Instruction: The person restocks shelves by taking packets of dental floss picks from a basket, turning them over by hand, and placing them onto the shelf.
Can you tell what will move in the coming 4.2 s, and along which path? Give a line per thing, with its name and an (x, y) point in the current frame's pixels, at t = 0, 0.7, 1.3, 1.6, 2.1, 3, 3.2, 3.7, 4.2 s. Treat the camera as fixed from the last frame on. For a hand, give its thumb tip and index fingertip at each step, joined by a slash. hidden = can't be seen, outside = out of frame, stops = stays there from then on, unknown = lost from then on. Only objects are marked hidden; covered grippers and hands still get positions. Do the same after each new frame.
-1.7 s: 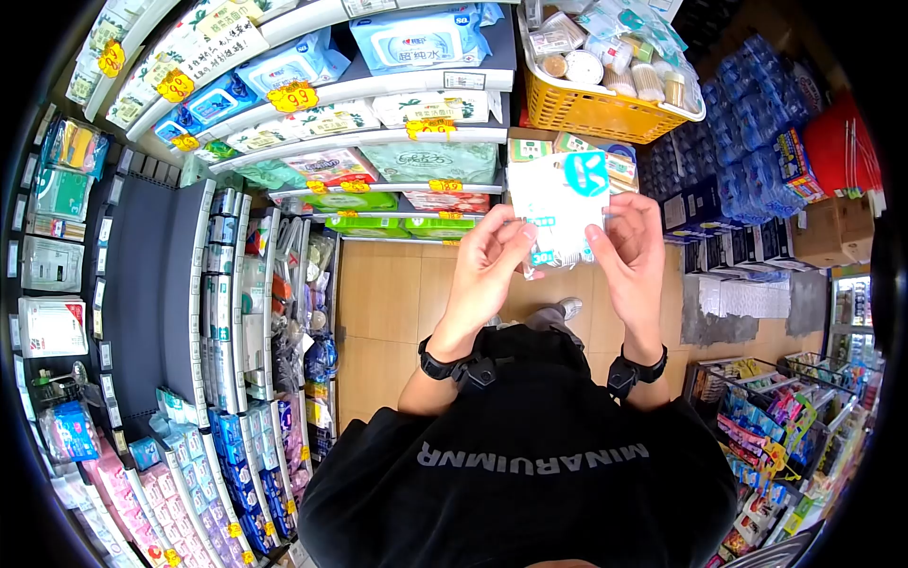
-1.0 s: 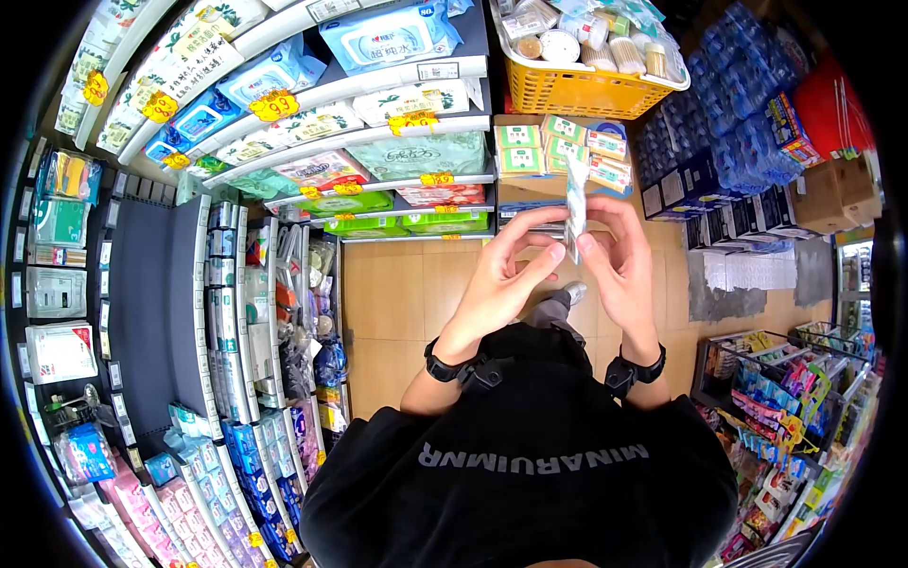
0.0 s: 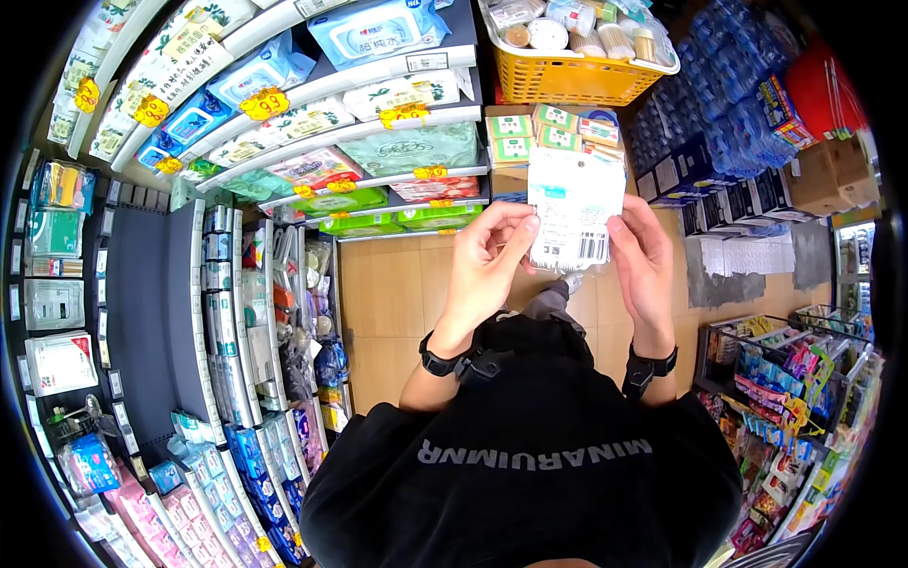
white and teal floss pick packet: (575, 209) (579, 204) (574, 204) (572, 201) (573, 196) (564, 207) (565, 206) (585, 194) (585, 199)
left hand: (533, 221)/(538, 216) (538, 221)/(542, 214) (534, 218)/(538, 213) (531, 210)/(534, 202) (543, 224)/(538, 196) (532, 209)/(543, 199) (539, 215)/(550, 202) (556, 224)/(570, 201) (542, 220)/(535, 188)
right hand: (613, 219)/(607, 194) (619, 216)/(614, 190) (610, 217)/(607, 196) (597, 223)/(613, 183) (593, 222)/(623, 176) (590, 231)/(598, 206) (575, 235)/(580, 212) (575, 228)/(592, 201) (614, 216)/(619, 196)

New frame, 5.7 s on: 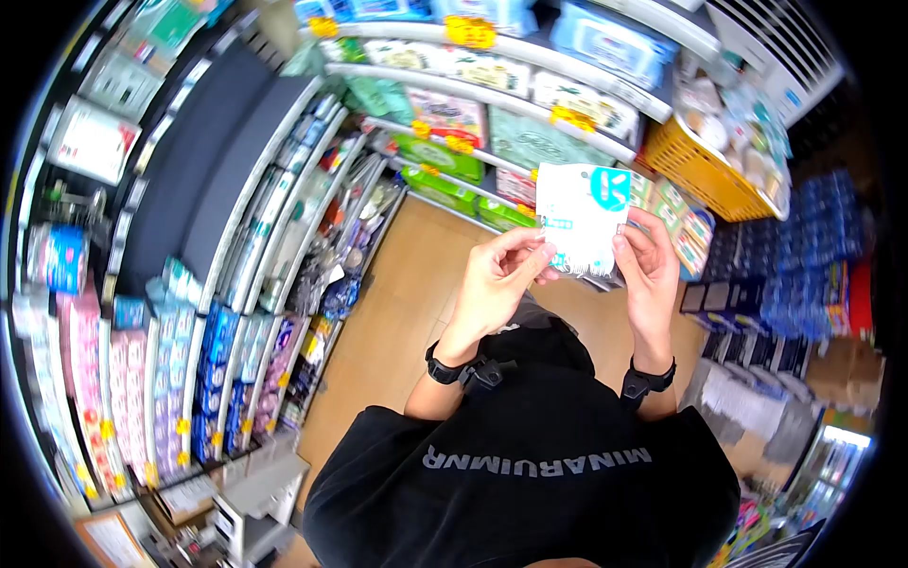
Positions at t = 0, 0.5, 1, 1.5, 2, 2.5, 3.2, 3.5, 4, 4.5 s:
white and teal floss pick packet: (582, 217) (336, 177) (234, 200) (194, 261) (169, 258) (167, 261) (173, 276) (177, 283) stops
left hand: (550, 251)/(551, 239) (339, 217)/(345, 208) (245, 227)/(250, 223) (205, 286)/(206, 287) (178, 284)/(183, 287) (188, 289)/(188, 295) stops
right hand: (616, 239)/(622, 211) (384, 169)/(379, 145) (258, 185)/(253, 174) (210, 247)/(205, 239) (180, 248)/(180, 242) (173, 254)/(174, 248) (181, 266)/(182, 262) (185, 271)/(185, 271) stops

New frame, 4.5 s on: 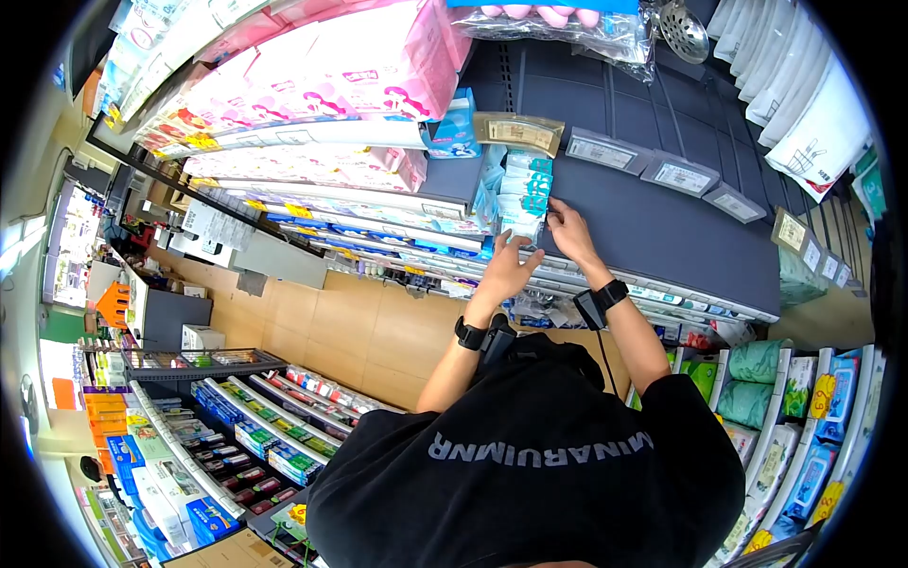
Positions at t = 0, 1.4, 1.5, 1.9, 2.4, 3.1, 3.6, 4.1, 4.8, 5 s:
left hand: (542, 254)/(527, 242) (653, 350)/(665, 336) (673, 384)/(685, 372) (703, 468)/(713, 461) (700, 543)/(708, 539) outside outside outside outside outside
right hand: (551, 214)/(548, 200) (717, 381)/(721, 348) (727, 422)/(735, 390) (725, 515)/(741, 490) outside outside outside outside outside outside

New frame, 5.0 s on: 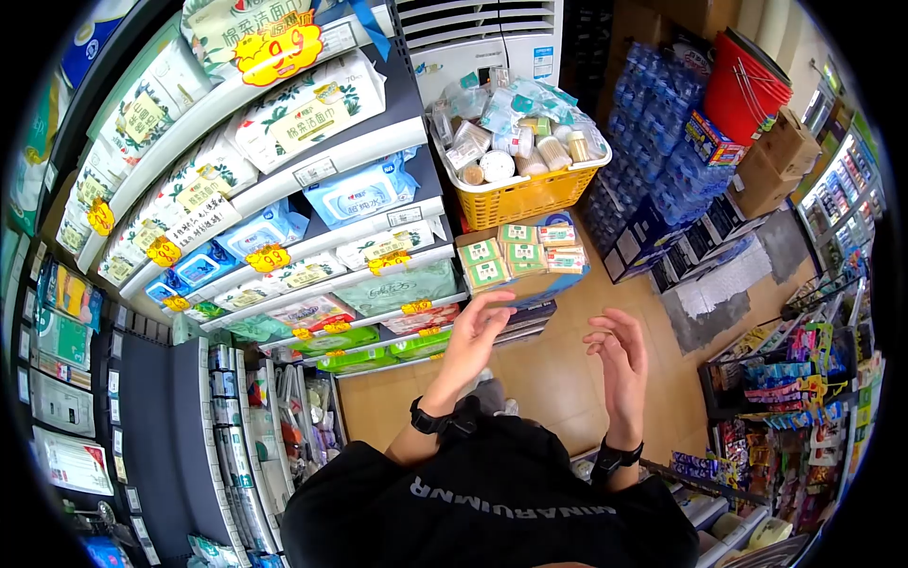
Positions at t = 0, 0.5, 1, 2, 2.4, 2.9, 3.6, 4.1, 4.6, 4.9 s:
white and teal floss pick packet: (467, 98) (467, 98) (467, 98) (467, 98) (463, 95) (499, 101) (536, 159) (556, 228) (553, 306) (560, 298)
left hand: (508, 314)/(512, 298) (516, 228)/(515, 214) (485, 126)/(471, 119) (482, 99)/(442, 98) (482, 98)/(440, 95) (515, 107)/(472, 90) (551, 178)/(511, 141) (530, 235)/(518, 219) (522, 326)/(520, 309) (531, 316)/(526, 300)
right hand: (608, 338)/(607, 312) (606, 262)/(600, 242) (552, 156)/(544, 141) (558, 140)/(548, 130) (556, 142)/(546, 131) (550, 145)/(541, 136) (560, 161)/(551, 158) (578, 232)/(574, 218) (582, 318)/(577, 298) (591, 310)/(584, 291)

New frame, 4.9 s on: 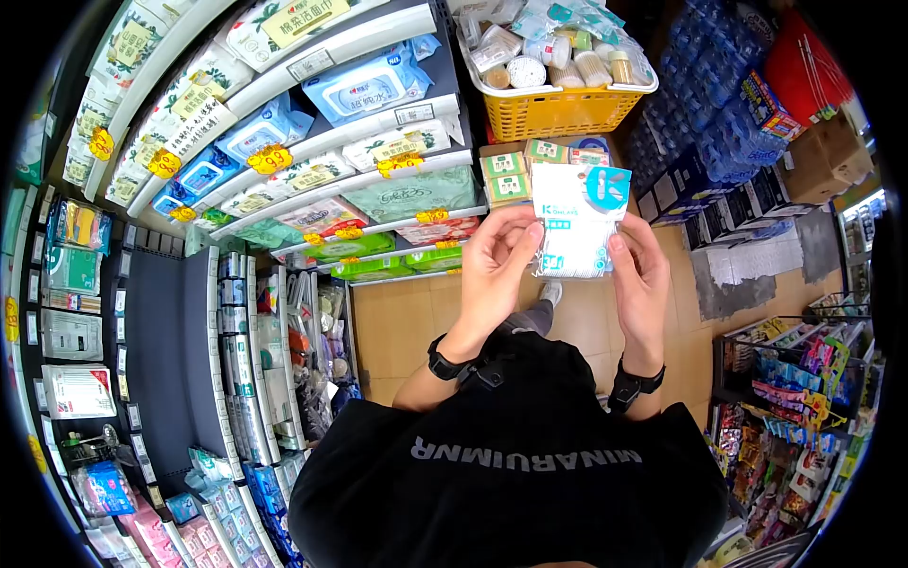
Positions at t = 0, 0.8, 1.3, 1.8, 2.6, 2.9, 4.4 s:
white and teal floss pick packet: (579, 220) (604, 186) (582, 179) (596, 184) (591, 183) (582, 186) (502, 229)
left hand: (538, 233)/(536, 213) (579, 196)/(581, 175) (581, 202)/(576, 175) (551, 184)/(570, 177) (549, 191)/(554, 178) (539, 198)/(545, 184) (475, 265)/(482, 236)
right hand: (612, 239)/(607, 215) (636, 200)/(629, 180) (606, 215)/(601, 178) (636, 202)/(634, 183) (628, 200)/(627, 182) (616, 204)/(622, 179) (491, 269)/(506, 222)

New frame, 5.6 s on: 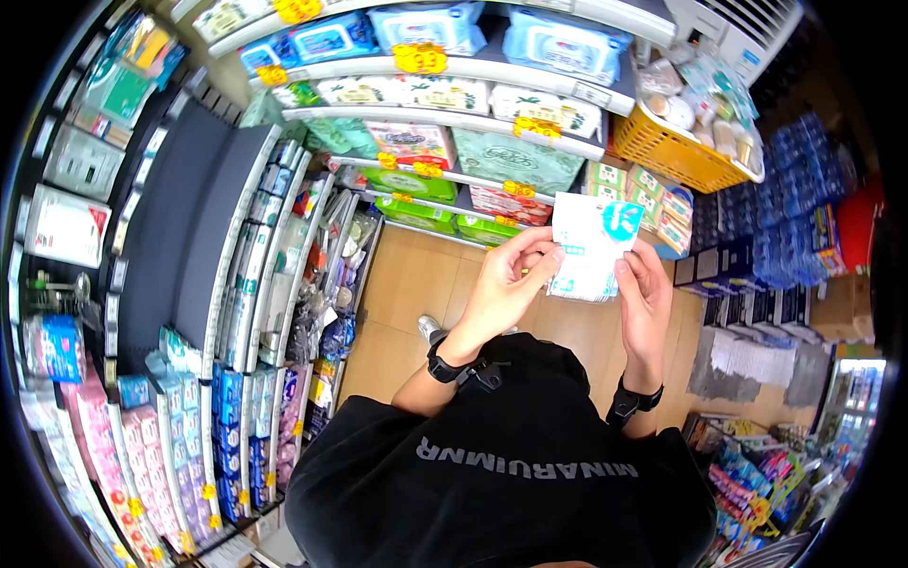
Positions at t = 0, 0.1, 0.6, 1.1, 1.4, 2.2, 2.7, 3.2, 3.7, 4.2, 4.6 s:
white and teal floss pick packet: (592, 247) (573, 243) (434, 249) (271, 300) (222, 322) (187, 345) (176, 352) (164, 342) (158, 329) (162, 320) (165, 327)
left hand: (559, 258)/(562, 236) (541, 258)/(545, 234) (406, 273)/(413, 254) (258, 325)/(265, 314) (215, 343)/(221, 333) (191, 373)/(189, 364) (183, 374)/(182, 374) (173, 366)/(170, 365) (192, 361)/(190, 368) stops
right hand: (616, 262)/(616, 236) (601, 258)/(600, 230) (470, 251)/(464, 227) (292, 291)/(284, 272) (234, 311)/(228, 298) (198, 335)/(195, 327) (184, 342)/(180, 336) (167, 333)/(166, 328) (159, 318)/(157, 314) (168, 313)/(165, 310) (167, 318)/(165, 315)

